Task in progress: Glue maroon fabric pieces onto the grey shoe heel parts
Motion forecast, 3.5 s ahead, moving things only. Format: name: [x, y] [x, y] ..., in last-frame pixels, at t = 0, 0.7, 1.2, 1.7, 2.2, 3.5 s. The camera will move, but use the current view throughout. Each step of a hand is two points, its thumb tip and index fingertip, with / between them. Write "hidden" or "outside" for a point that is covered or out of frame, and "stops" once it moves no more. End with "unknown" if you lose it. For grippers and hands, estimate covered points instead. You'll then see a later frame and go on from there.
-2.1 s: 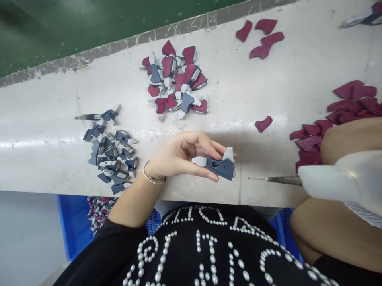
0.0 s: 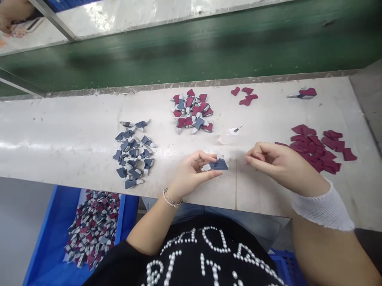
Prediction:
grey shoe heel part: [217, 165] [216, 160] [214, 158] [217, 161] [219, 163] [220, 163]
maroon fabric piece: [244, 155] [235, 169] [229, 164] [220, 164] stops
left hand: [223, 175]/[214, 163] [222, 169]/[214, 158] [219, 164]/[210, 159] [221, 170]/[217, 161] [226, 172]/[219, 163] [223, 174]/[219, 163]
right hand: [244, 157]/[266, 163] [237, 163]/[232, 164] [232, 165]/[231, 163] [222, 163]/[224, 165] [220, 164]/[228, 167] [223, 165]/[218, 164]

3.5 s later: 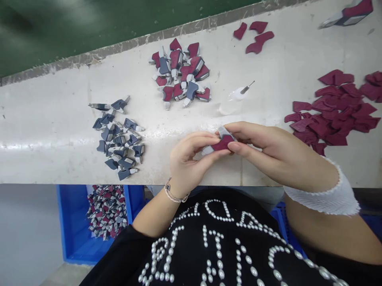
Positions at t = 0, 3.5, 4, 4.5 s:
clear glue bottle with needle tip: [233, 102] [296, 72] [330, 73] [290, 90]
grey shoe heel part: hidden [203, 106] [218, 130] [220, 129]
left hand: [226, 153]/[221, 141] [203, 106]/[207, 99] [226, 144]/[217, 126] [225, 144]/[222, 127]
right hand: [226, 142]/[220, 142] [290, 88]/[288, 71] [311, 93]/[280, 85] [261, 112]/[270, 104]

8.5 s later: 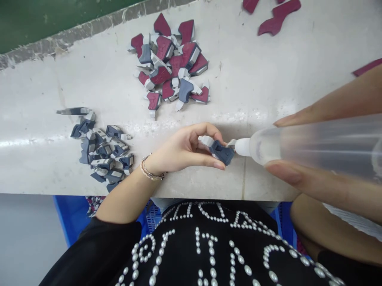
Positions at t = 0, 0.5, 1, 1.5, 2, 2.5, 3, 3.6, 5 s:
grey shoe heel part: [221, 152] [220, 150] [215, 148] [216, 152] [256, 191] [256, 183] [255, 177] [229, 157] [230, 172]
maroon fabric piece: hidden hidden hidden hidden hidden hidden [332, 103] [242, 182] [234, 178]
left hand: [227, 170]/[222, 146] [226, 169]/[217, 144] [223, 168]/[212, 143] [216, 166]/[211, 147] [255, 215]/[255, 185] [262, 204]/[257, 178] [269, 197]/[250, 173] [237, 168]/[225, 157] [242, 185]/[233, 176]

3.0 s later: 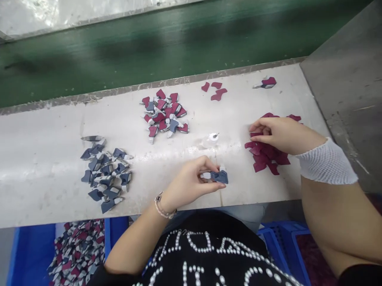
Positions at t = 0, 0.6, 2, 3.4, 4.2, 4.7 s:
grey shoe heel part: [218, 176] [203, 166] [202, 173] [200, 180] [215, 191] [156, 129]
maroon fabric piece: [257, 134] [207, 175] [205, 176] hidden hidden [159, 127]
left hand: [227, 188]/[216, 175] [209, 174]/[201, 166] [211, 183]/[203, 174] [209, 189]/[208, 182] [236, 213]/[225, 198] [173, 131]/[162, 119]
right hand: [246, 134]/[249, 134] [209, 176]/[214, 178] [201, 171]/[204, 173] [210, 186]/[193, 179] [216, 197]/[208, 191] [240, 146]/[229, 122]

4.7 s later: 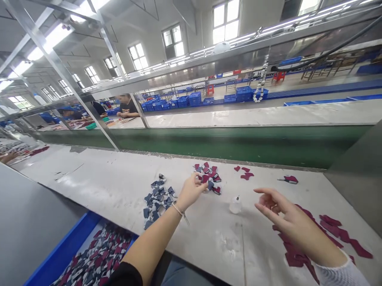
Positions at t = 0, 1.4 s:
left hand: [213, 183]/[207, 175] [211, 202]/[206, 199]

